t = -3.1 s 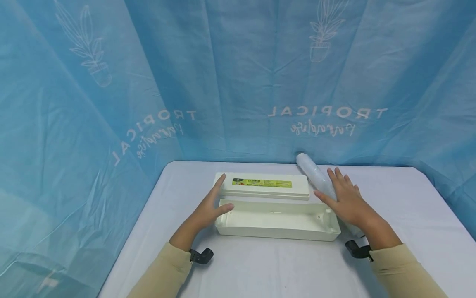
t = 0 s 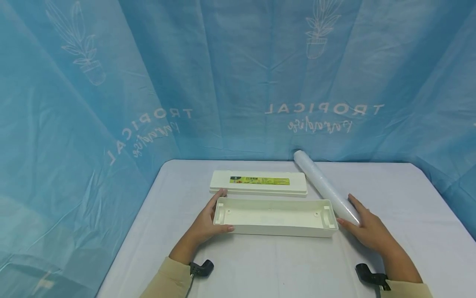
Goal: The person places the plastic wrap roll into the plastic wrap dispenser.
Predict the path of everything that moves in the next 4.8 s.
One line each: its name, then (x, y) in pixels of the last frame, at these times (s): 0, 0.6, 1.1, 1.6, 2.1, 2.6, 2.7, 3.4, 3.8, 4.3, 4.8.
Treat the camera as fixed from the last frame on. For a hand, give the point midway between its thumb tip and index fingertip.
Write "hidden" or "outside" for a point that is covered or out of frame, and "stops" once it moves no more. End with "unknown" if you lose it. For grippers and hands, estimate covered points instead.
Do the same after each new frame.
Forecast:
plastic wrap roll: (326, 189) (327, 188) (331, 188) (334, 187) (334, 186) (338, 182) (338, 181) (332, 178) (328, 177) (324, 180) (322, 181)
right hand: (336, 206) (337, 205) (343, 201) (348, 198) (350, 197) (355, 194) (355, 193) (352, 187) (349, 187) (344, 188) (345, 188)

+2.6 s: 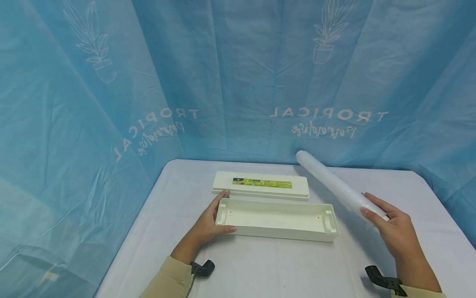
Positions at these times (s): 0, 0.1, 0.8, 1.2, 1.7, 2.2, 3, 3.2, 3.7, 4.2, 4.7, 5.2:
plastic wrap roll: (341, 186) (341, 185) (335, 182) (331, 181) (327, 184) (325, 184) (323, 187) (321, 188) (318, 190) (313, 192) (309, 195) (302, 199)
right hand: (357, 199) (357, 197) (354, 192) (352, 191) (347, 193) (348, 193) (346, 194) (346, 194) (342, 195) (340, 197) (336, 199) (332, 203)

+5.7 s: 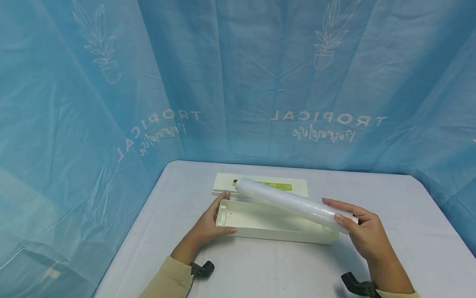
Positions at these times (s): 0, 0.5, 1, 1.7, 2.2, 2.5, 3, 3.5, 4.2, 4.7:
plastic wrap roll: (296, 204) (291, 208) (287, 214) (283, 219) (281, 220) stops
right hand: (326, 207) (323, 209) (318, 212) (314, 215) (311, 215) stops

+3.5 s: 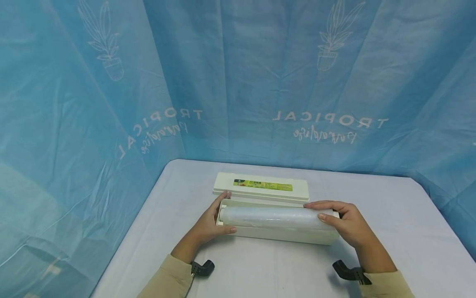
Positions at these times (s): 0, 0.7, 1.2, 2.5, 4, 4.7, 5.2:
right hand: (308, 210) (308, 210) (309, 214) (305, 217) (302, 220) (315, 214) (323, 210)

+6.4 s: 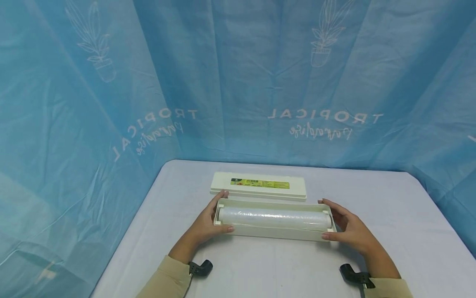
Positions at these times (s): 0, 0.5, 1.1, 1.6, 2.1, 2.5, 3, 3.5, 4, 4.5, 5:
left hand: (224, 207) (224, 207) (224, 207) (222, 206) (206, 177) (218, 179) (220, 182) (219, 183) (218, 183) (212, 181) (212, 181)

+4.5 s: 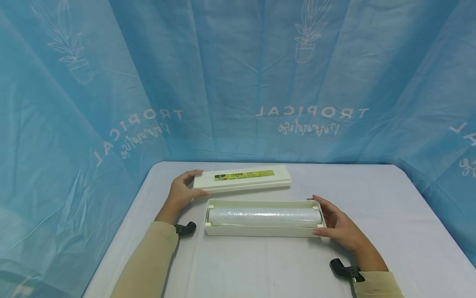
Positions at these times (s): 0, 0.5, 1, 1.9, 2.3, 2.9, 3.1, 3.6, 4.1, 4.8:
white dispenser lid with yellow-green label: (244, 177) (245, 177) (250, 178) (256, 187) (259, 192) (263, 201) (264, 203) (266, 205) (266, 208) (267, 212)
left hand: (201, 182) (201, 182) (204, 183) (206, 190) (206, 194) (208, 202) (209, 204) (210, 206) (212, 211) (211, 218)

